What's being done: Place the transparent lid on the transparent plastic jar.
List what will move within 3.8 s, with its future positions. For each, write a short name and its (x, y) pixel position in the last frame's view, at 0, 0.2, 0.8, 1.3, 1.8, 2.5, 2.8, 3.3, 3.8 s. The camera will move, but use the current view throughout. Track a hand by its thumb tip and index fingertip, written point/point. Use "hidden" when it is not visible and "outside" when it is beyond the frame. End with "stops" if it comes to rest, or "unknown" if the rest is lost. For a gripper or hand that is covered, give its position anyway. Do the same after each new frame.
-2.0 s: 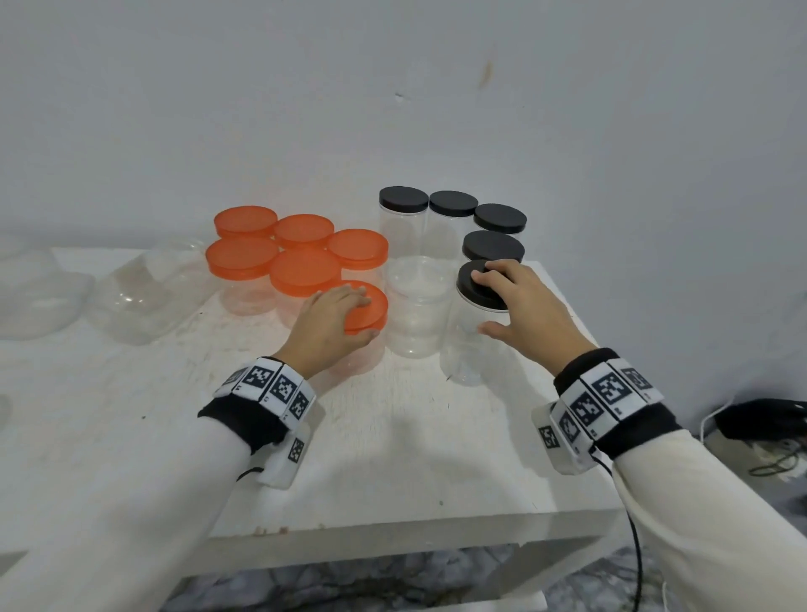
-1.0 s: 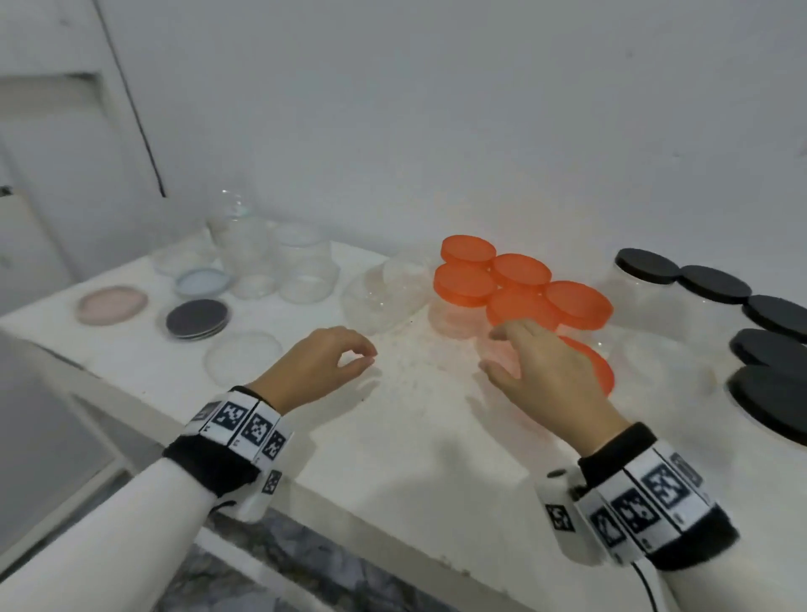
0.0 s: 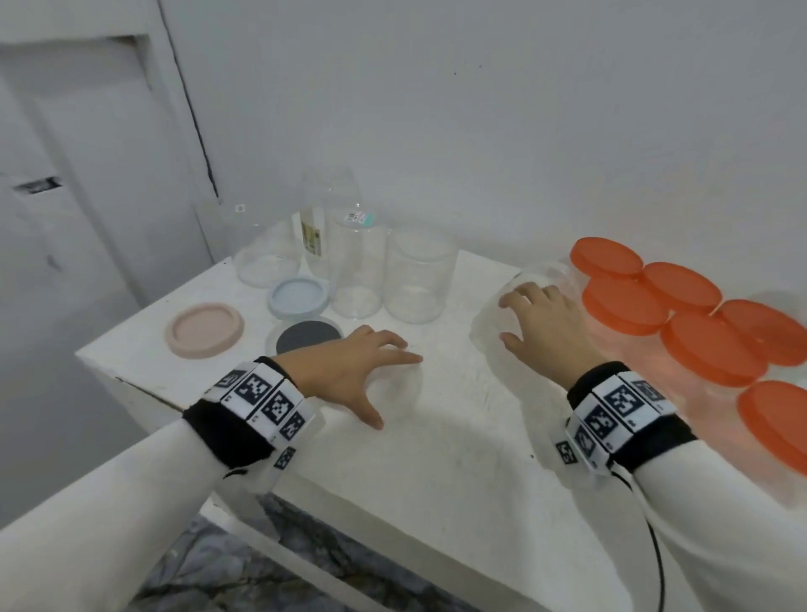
transparent round lid: (386, 389) (361, 349) (308, 310) (338, 287) (355, 280) (338, 286) (350, 286) (431, 316) (453, 332)
wide plain transparent jar: (419, 275) (419, 275) (412, 278) (424, 305) (440, 332) (410, 343) (431, 347) (443, 359) (440, 373)
left hand: (385, 423)/(422, 353) (370, 387)/(397, 305) (326, 352)/(331, 267) (358, 331)/(360, 243) (376, 325)/(376, 233) (360, 329)/(358, 237) (367, 330)/(366, 239) (439, 348)/(451, 287) (455, 374)/(477, 307)
right hand: (502, 328)/(501, 296) (474, 291)/(481, 269) (396, 278)/(405, 219) (441, 336)/(433, 253) (446, 377)/(472, 289) (405, 385)/(439, 306) (424, 394)/(460, 321) (442, 394)/(465, 340) (444, 394)/(468, 331)

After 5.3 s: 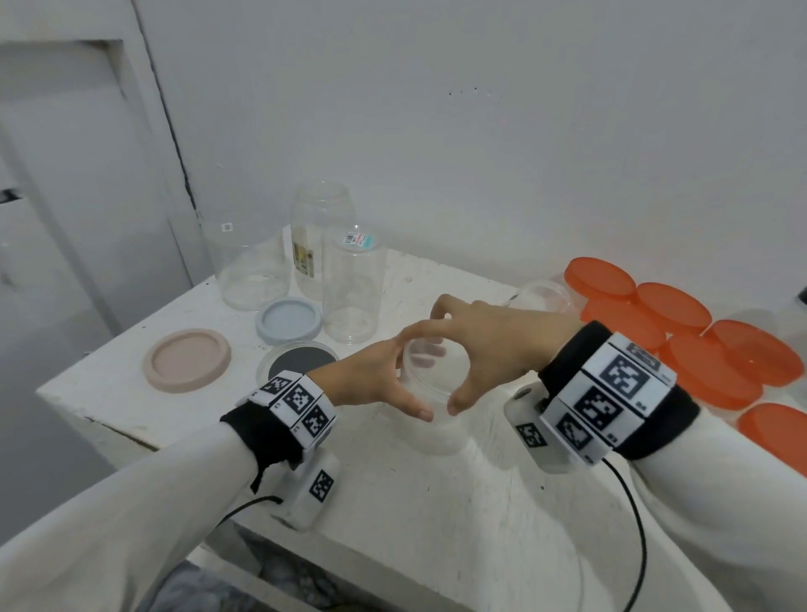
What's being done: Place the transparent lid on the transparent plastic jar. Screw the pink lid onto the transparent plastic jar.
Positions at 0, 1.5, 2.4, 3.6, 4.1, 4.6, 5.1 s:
transparent round lid: (436, 366) (575, 241) (482, 237) (491, 232) stops
wide plain transparent jar: (432, 401) (534, 252) (476, 269) (488, 256) stops
transparent jar with colorful label: (540, 300) (540, 300) (540, 300) (541, 315) (528, 334) (488, 321) (422, 302)
left hand: (438, 416)/(445, 336) (395, 259)/(383, 221) (382, 264)/(380, 237) (381, 261)/(378, 233) (382, 257)/(380, 227) (372, 244)/(369, 212) (212, 346)/(206, 318)
right hand: (442, 411)/(392, 335) (539, 275)/(558, 195) (484, 268)/(470, 238) (505, 305)/(526, 286) (519, 359)/(498, 321) (475, 359)/(478, 293) (420, 349)/(443, 271)

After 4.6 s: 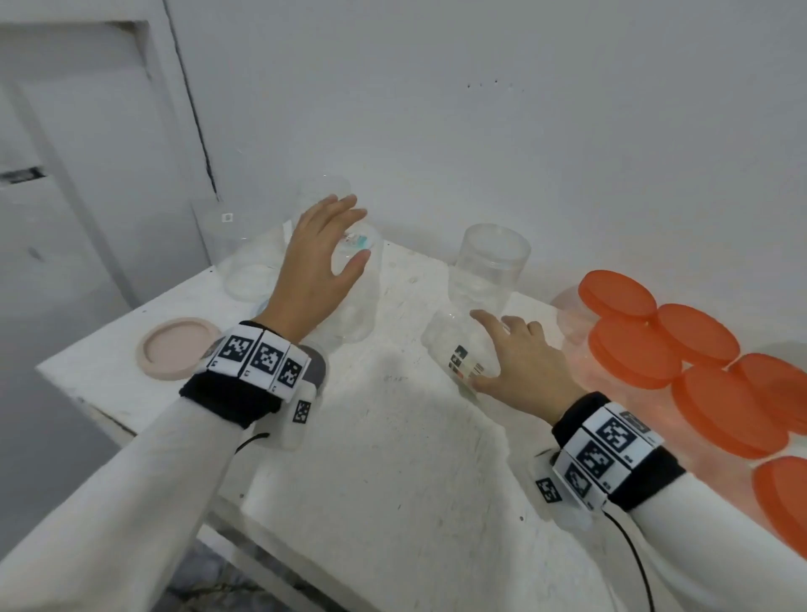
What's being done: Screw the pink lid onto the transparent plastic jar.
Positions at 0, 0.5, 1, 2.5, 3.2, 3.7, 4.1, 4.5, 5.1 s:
pink lid: (177, 348) (187, 348) (201, 351) (493, 296) (483, 297) (471, 298) (476, 305) stops
transparent jar with colorful label: (463, 347) (412, 325) (405, 317) (464, 350) (461, 350) (458, 357) (460, 358) stops
left hand: (362, 248)/(362, 213) (203, 338)/(200, 309) (209, 379)/(213, 315) (497, 328)/(511, 269) (479, 357)/(466, 237) (481, 362)/(464, 288) (476, 365)/(477, 295) stops
right hand: (464, 374)/(475, 305) (404, 361)/(437, 279) (403, 369)/(432, 285) (460, 378)/(492, 326) (517, 328)/(539, 248) (472, 333)/(430, 261) (499, 346)/(429, 291) (435, 324)/(456, 274) (449, 326)/(439, 259)

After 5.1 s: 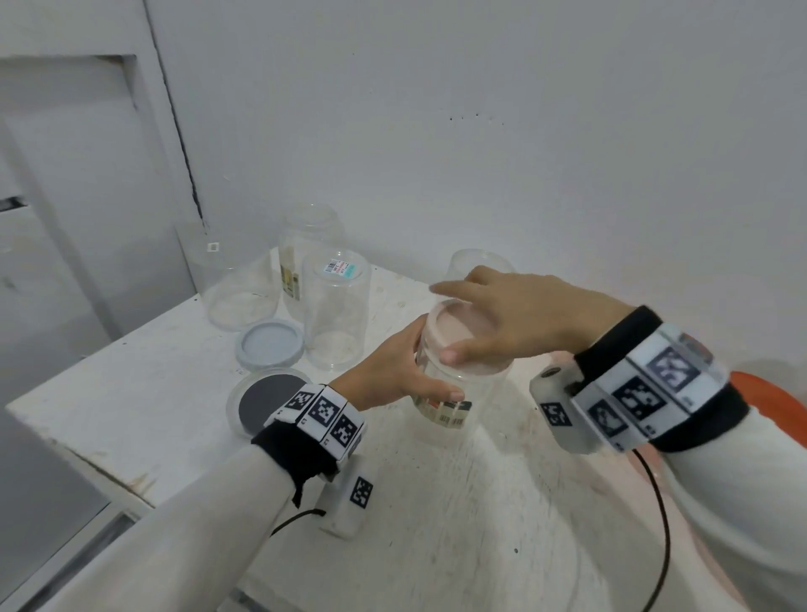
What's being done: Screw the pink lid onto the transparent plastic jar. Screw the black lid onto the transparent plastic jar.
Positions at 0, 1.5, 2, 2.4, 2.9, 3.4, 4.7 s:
pink lid: (467, 334) (441, 298) (414, 250) (403, 225) (396, 211) (392, 209) (399, 216)
transparent jar with colorful label: (451, 389) (430, 349) (404, 296) (393, 267) (388, 250) (384, 248) (389, 252)
tall transparent jar with blue sticker: (337, 310) (337, 310) (337, 310) (337, 310) (337, 310) (337, 310) (375, 326)
transparent round lid: (267, 400) (267, 400) (267, 400) (267, 400) (267, 400) (267, 400) (279, 412)
left hand: (467, 393)/(460, 319) (355, 277)/(357, 248) (359, 293)/(356, 259) (360, 293)/(358, 259) (361, 292)/(359, 258) (350, 297)/(352, 255) (291, 456)/(313, 374)
right hand: (437, 356)/(426, 288) (451, 368)/(426, 291) (413, 307)/(404, 252) (397, 274)/(391, 223) (388, 255)/(386, 207) (377, 233)/(378, 197) (360, 295)/(343, 267)

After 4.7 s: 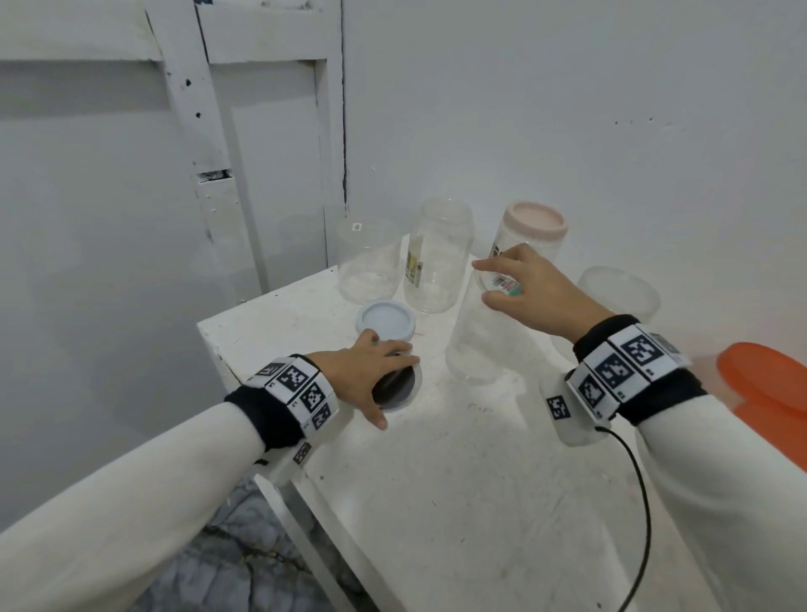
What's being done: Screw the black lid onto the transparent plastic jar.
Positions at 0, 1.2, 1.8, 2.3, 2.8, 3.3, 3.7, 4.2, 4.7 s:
tall transparent jar with blue sticker: (489, 326) (487, 325) (486, 326) (489, 328) (516, 348) (540, 371) (543, 350) (583, 382) (575, 398)
black lid: (392, 382) (392, 382) (392, 382) (398, 389) (416, 348) (446, 307) (468, 280) (553, 302) (612, 345)
transparent round lid: (388, 381) (322, 328) (314, 328) stops
left hand: (386, 426)/(419, 358) (335, 352)/(330, 299) (394, 357)/(402, 308) (387, 421)/(418, 366) (416, 379)/(434, 321) (452, 339)/(463, 278) (480, 312)/(486, 249) (567, 331)/(575, 276) (627, 373)/(644, 318)
right hand: (482, 291)/(470, 261) (476, 312)/(478, 261) (477, 312)/(478, 261) (482, 326)/(480, 262) (550, 363)/(547, 298) (573, 414)/(589, 346) (541, 402)/(584, 343) (562, 408)/(601, 361) (574, 409)/(614, 368)

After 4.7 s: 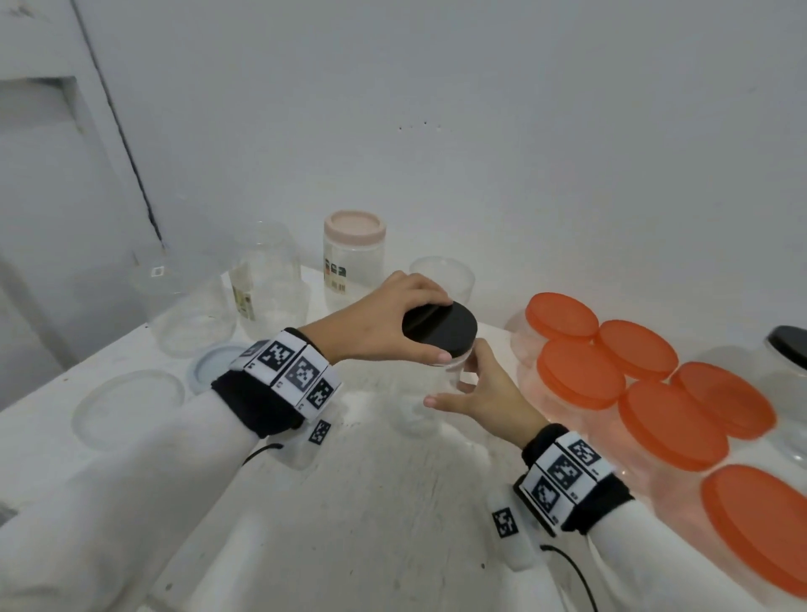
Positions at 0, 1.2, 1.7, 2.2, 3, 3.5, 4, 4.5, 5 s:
left hand: (447, 355)/(454, 300) (442, 383)/(429, 320) (443, 386)/(433, 323) (437, 389)/(434, 328) (439, 394)/(436, 330) (446, 395)/(437, 331) stops
right hand: (422, 398)/(447, 348) (451, 359)/(388, 317) (431, 369)/(392, 316) (438, 383)/(387, 322) (432, 378)/(391, 322) (434, 382)/(393, 325) (408, 370)/(409, 323) (398, 359)/(419, 319) (408, 371)/(407, 312)

